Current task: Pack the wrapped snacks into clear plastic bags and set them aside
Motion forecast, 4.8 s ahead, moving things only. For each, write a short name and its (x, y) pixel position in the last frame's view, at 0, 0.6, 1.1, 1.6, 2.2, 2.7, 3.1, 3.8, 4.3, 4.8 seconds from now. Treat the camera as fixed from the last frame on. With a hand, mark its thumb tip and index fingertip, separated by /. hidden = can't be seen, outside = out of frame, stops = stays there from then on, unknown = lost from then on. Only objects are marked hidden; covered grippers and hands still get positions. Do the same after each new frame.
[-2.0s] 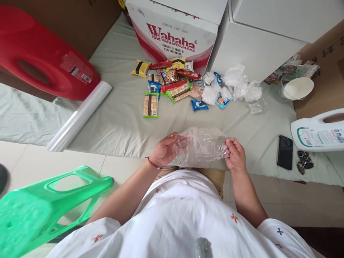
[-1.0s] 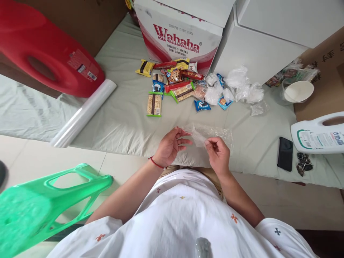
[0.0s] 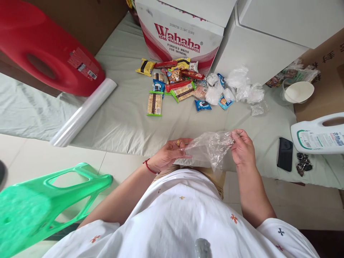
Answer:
clear plastic film sheet: (209, 148) (194, 142) (200, 142) (197, 144) (211, 149) (208, 152) (207, 152) (207, 146) (208, 143) (206, 147)
left hand: (190, 153)/(182, 152) (166, 122)/(159, 126) (190, 146)/(183, 151) (172, 139)/(171, 140) (191, 154)/(194, 146) (191, 154)/(193, 147) (191, 154)/(194, 147) (191, 154)/(195, 146) stops
right hand: (232, 131)/(233, 134) (222, 121)/(225, 124) (225, 121)/(227, 125) (220, 126)/(222, 129) (235, 133)/(235, 131) (200, 140)/(199, 139) (199, 135)/(200, 133) (199, 123)/(202, 123) (207, 116)/(207, 117) (193, 129)/(192, 127)

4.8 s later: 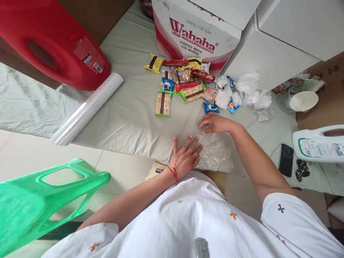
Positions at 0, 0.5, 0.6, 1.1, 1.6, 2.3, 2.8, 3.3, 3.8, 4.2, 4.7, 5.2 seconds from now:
clear plastic film sheet: (214, 151) (205, 144) (202, 144) (205, 146) (202, 146) (201, 137) (198, 139) (205, 137) (204, 136) (202, 138) (202, 139) (202, 141)
left hand: (199, 157)/(203, 147) (193, 156)/(195, 143) (188, 155)/(189, 142) (191, 149)/(197, 144) (183, 144)/(183, 133) (177, 132)/(177, 127) (174, 123)/(169, 113) (178, 114)/(178, 115) (174, 113)/(176, 114) (173, 112)/(173, 111) (194, 123)/(195, 120) (196, 126)/(196, 118)
right hand: (201, 132)/(199, 130) (188, 113)/(191, 116) (184, 114)/(187, 117) (181, 113)/(184, 116) (183, 110)/(185, 113) (179, 168)/(173, 158) (178, 175)/(171, 165) (191, 165)/(186, 155) (190, 158)/(190, 161) (178, 165)/(176, 164) (173, 169)/(171, 168) (224, 158)/(221, 158)

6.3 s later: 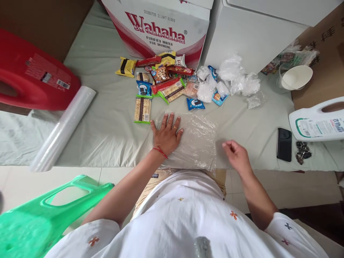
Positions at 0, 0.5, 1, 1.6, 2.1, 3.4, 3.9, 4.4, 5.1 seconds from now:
crumpled white plastic wad: (206, 90) (206, 90) (206, 90) (206, 90) (207, 77) (204, 75) (226, 72) (253, 67) (253, 70)
right hand: (220, 144)/(220, 147) (222, 107)/(222, 112) (218, 101)/(221, 103) (198, 104)/(194, 101) (201, 83)/(211, 71) (203, 81)/(205, 73) unknown

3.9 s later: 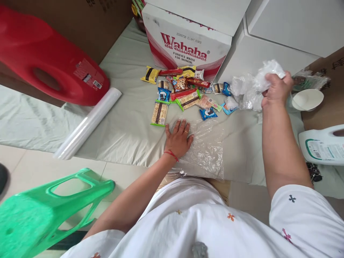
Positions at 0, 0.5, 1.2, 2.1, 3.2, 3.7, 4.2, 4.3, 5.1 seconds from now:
small brown-striped snack packet: (218, 88) (218, 88) (218, 92) (227, 94) (194, 142) (193, 142) (193, 142) (193, 142) hidden
small white and blue snack packet: (207, 90) (207, 90) (207, 90) (207, 90) (207, 90) (209, 88) (220, 97) (209, 121) (193, 143)
crumpled white plastic wad: (240, 88) (266, 87) (268, 89) stops
left hand: (193, 135)/(190, 124) (193, 135)/(190, 124) (193, 134)/(190, 123) (191, 132)/(189, 121) (189, 131)/(188, 121) stops

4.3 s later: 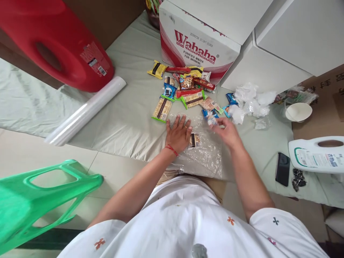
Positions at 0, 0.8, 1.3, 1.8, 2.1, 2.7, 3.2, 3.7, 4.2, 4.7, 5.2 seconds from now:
clear plastic film sheet: (199, 148) (199, 148) (199, 148) (199, 148) (199, 148) (199, 148) (201, 144) (198, 144) (201, 148) (208, 149) (207, 144)
blue cookie packet: (169, 91) (169, 91) (168, 90) (177, 85) (208, 115) (194, 139) (195, 143) stops
small white and blue snack packet: (212, 120) (194, 141) (195, 141) (195, 141) (195, 141) hidden hidden hidden hidden hidden hidden
left hand: (191, 127)/(191, 120) (191, 128)/(191, 120) (191, 129)/(191, 121) (192, 129)/(191, 121) (190, 128)/(191, 119) (187, 126)/(188, 117) (183, 122)/(183, 114) (185, 121)/(178, 108) (188, 118)/(182, 123) (198, 116)/(193, 119) (198, 137)/(192, 131)
right hand: (210, 124)/(214, 121) (196, 140)/(198, 137) (172, 92)/(172, 89) (174, 84)/(179, 85) (210, 113)/(212, 113) (194, 135)/(195, 130) (174, 183)/(174, 163) (175, 169)/(177, 172) (198, 185)/(197, 186) (215, 176)/(214, 179) (224, 168)/(224, 171)

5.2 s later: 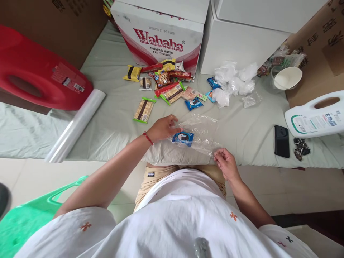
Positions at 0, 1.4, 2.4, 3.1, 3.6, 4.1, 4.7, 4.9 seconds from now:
clear plastic film sheet: (196, 134) (197, 134) (189, 136) (185, 133) (189, 134) (184, 135) (185, 133) (185, 130)
left hand: (182, 128)/(177, 124) (185, 136)/(187, 125) (159, 143)/(163, 145) (158, 146)/(161, 149) (155, 145)/(160, 147) (155, 145)/(158, 145) (158, 128)/(158, 137) (161, 127)/(157, 135)
right hand: (214, 152)/(216, 155) (193, 153)/(192, 154) (200, 150)/(200, 152) (185, 141)/(181, 131) (191, 155)/(195, 142) (193, 143)/(195, 142) (197, 132)/(202, 134) (196, 132)/(200, 134)

